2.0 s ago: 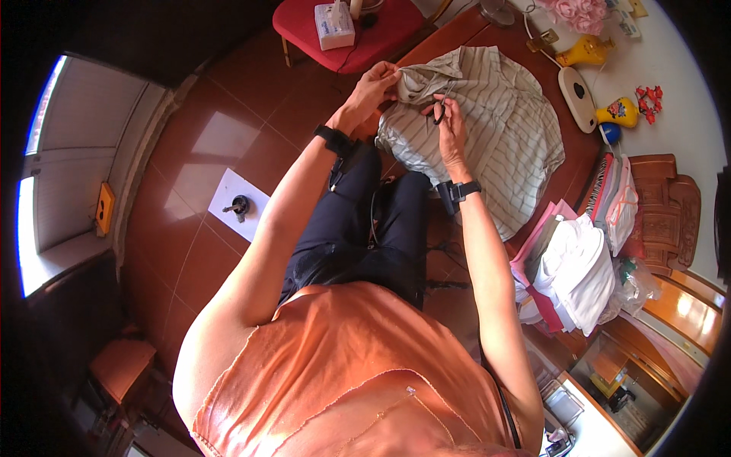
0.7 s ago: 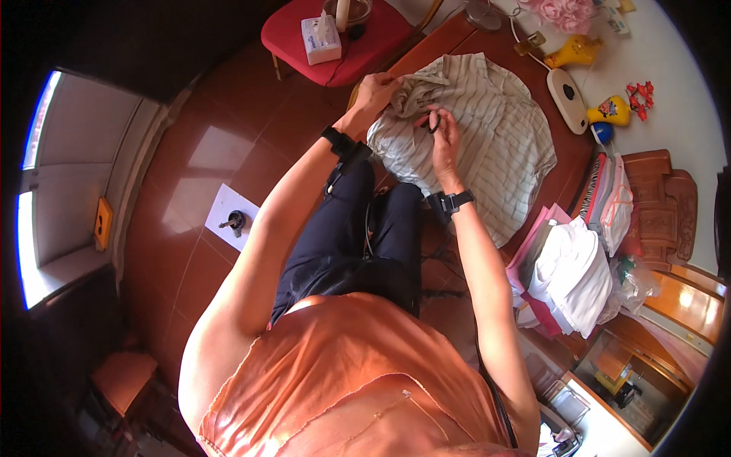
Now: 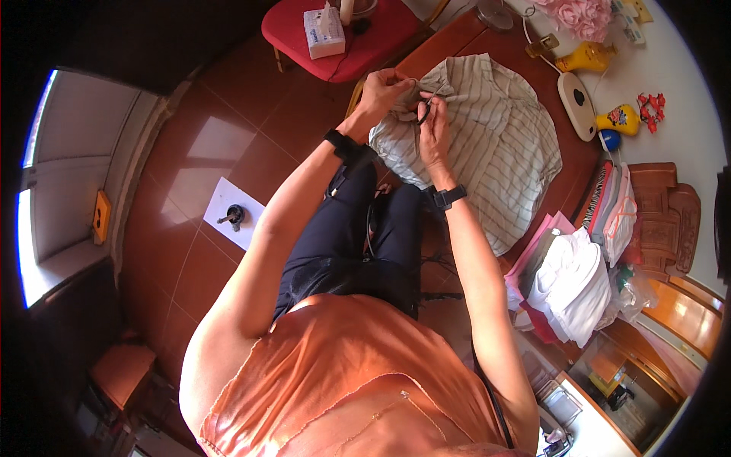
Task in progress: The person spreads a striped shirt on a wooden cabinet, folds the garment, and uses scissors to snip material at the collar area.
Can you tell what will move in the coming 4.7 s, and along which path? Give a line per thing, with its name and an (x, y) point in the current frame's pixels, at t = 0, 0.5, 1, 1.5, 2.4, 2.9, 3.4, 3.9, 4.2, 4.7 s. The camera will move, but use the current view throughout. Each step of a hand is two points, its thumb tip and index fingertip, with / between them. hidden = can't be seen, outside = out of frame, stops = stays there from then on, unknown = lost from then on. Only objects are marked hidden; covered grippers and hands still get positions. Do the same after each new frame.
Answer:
black-handled scissors: (426, 106) (426, 106) (423, 107) (431, 106) (402, 102) stops
left hand: (412, 77)/(412, 79) (408, 69)/(408, 62) (401, 72)/(403, 69) (396, 77)/(401, 71) (395, 74)/(398, 72) (395, 74)/(398, 72) (396, 74)/(398, 73) (395, 74)/(395, 73) (395, 71)/(396, 72) (395, 64)/(400, 76)
right hand: (423, 102)/(423, 93) (419, 105)/(423, 96) (424, 103)/(423, 96) (427, 109)/(431, 94) (407, 99)/(397, 102) (406, 103)/(400, 104) (401, 102)/(401, 102) (402, 105)/(404, 99) (408, 105)/(405, 101) (409, 97)/(399, 101)

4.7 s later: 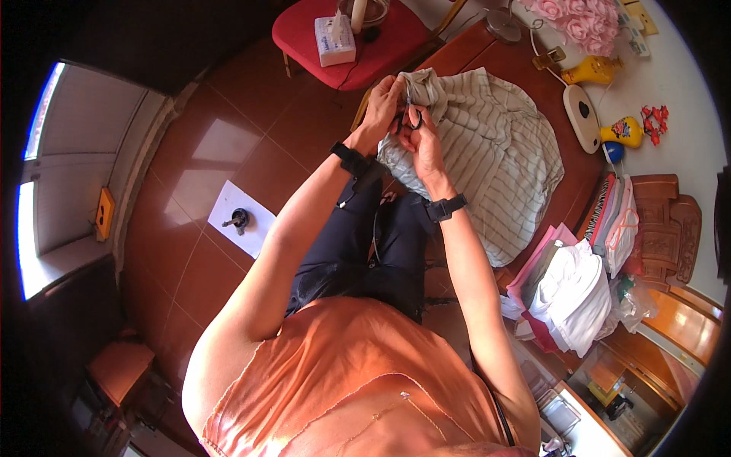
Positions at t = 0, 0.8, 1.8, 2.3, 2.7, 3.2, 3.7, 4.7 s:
black-handled scissors: (409, 110) (437, 108) (484, 88) (490, 79) (493, 84) (461, 99) (437, 101) (437, 104)
left hand: (402, 73)/(407, 86) (400, 73)/(411, 81) (411, 81)/(402, 84) (441, 58)/(446, 48) (434, 68)/(436, 64) (433, 69)/(436, 67) (431, 72)/(433, 71) (436, 78)/(438, 80)
right hand: (416, 108)/(406, 111) (445, 106)/(431, 106) (478, 88)/(483, 80) (488, 82)/(486, 70) (489, 81)/(492, 72) (458, 97)/(455, 94) (444, 102)/(435, 105) (437, 107)/(435, 99)

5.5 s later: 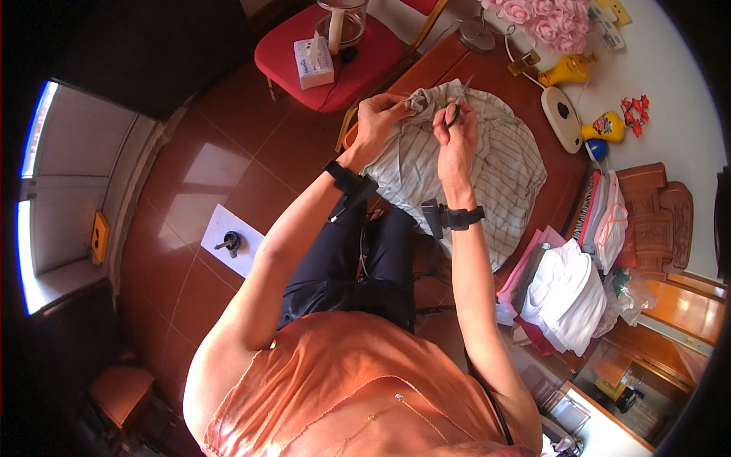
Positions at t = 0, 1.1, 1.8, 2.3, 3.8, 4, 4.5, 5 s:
black-handled scissors: (457, 106) (443, 115) (447, 112) (458, 107) (468, 133) (469, 132) (470, 132) (460, 129)
left hand: (407, 98)/(410, 97) (407, 93)/(407, 89) (409, 92)/(413, 84) (406, 75)/(409, 70) (417, 142)/(425, 127) (414, 143)/(426, 127) (423, 136)/(430, 130) (440, 107)/(436, 112)
right hand: (448, 107)/(448, 100) (433, 120)/(443, 111) (443, 112)/(454, 104) (448, 105)/(459, 101) (467, 125)/(477, 125) (468, 124)/(477, 124) (465, 126)/(476, 122) (452, 126)/(460, 118)

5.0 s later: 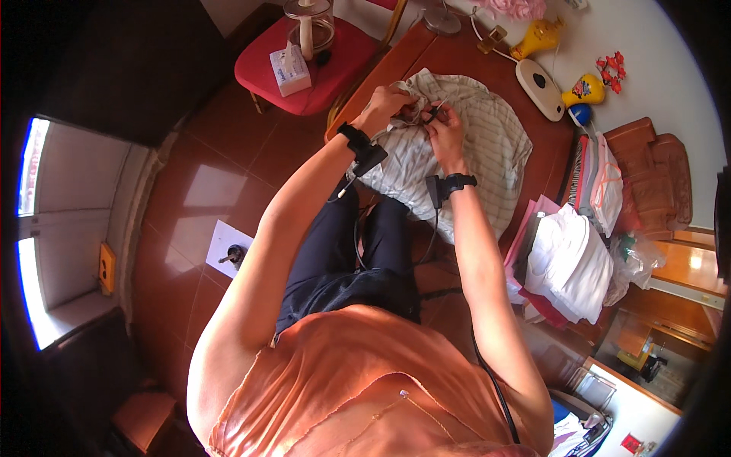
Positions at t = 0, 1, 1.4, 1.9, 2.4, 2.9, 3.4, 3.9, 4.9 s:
black-handled scissors: (435, 111) (425, 95) (425, 94) (423, 94) (433, 91) (417, 121) stops
left hand: (414, 93)/(411, 99) (404, 98)/(408, 95) (406, 101)/(408, 98) (404, 99)/(405, 97) (402, 95)/(404, 95) stops
right hand: (427, 109)/(434, 100) (420, 97)/(425, 86) (421, 95)/(426, 85) (420, 96)/(427, 86) (425, 93)/(431, 87) (412, 126)/(421, 121) stops

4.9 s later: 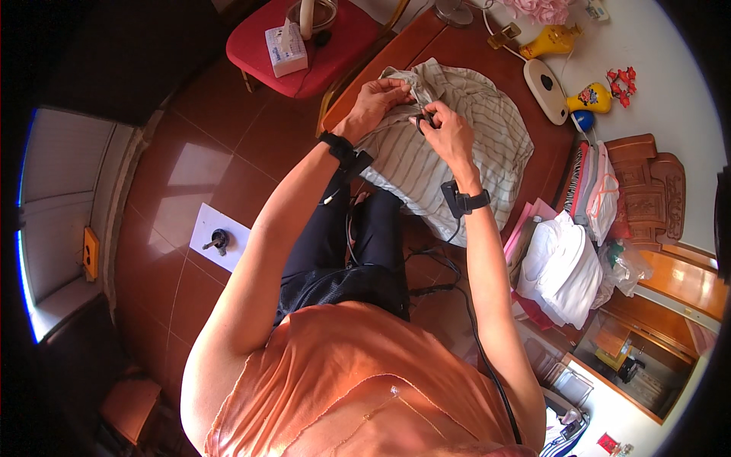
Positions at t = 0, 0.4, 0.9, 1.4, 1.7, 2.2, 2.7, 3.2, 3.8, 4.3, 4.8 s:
black-handled scissors: (421, 109) (421, 107) (421, 111) (421, 109) (423, 107) (424, 107) (455, 112) (420, 83) (461, 76) (461, 81) (456, 91)
left hand: (404, 82)/(407, 83) (405, 84)/(408, 82) (403, 83)/(407, 82) (404, 84)/(407, 83) (404, 83)/(407, 82) (406, 86)/(409, 85) (402, 82)/(404, 82) (401, 84)/(403, 84) (404, 79)/(402, 78) (428, 91)/(429, 85) (419, 102)/(424, 96)
right hand: (420, 118)/(428, 110) (419, 111)/(426, 106) (415, 115)/(425, 115) (417, 114)/(426, 111) (420, 115)/(428, 108) (422, 111)/(430, 106) (450, 104)/(445, 109) (421, 85)/(430, 72) (449, 76)/(459, 70) (448, 79)/(457, 72) (452, 84)/(456, 86)

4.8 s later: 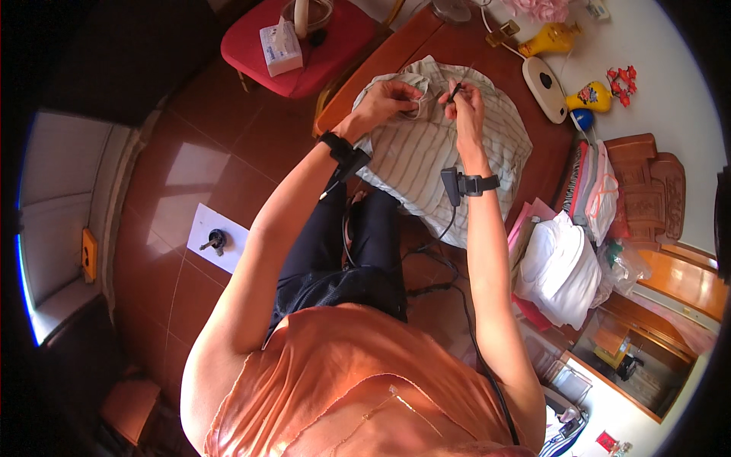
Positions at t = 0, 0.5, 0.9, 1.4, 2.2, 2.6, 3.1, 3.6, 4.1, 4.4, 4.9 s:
black-handled scissors: (455, 90) (428, 121) (428, 121) (428, 121) (429, 123) (429, 120) (428, 121) (432, 123) (441, 96) (423, 93) (457, 112)
left hand: (417, 101)/(422, 94) (415, 103)/(424, 94) (415, 103)/(422, 94) (416, 102)/(422, 94) (416, 103)/(419, 88) (414, 104)/(424, 93) (413, 106)/(427, 95) (414, 107)/(427, 95) (415, 107)/(424, 81) (414, 106)/(416, 75) (403, 94)/(410, 91)
right hand: (451, 83)/(455, 84) (436, 111)/(423, 126) unknown

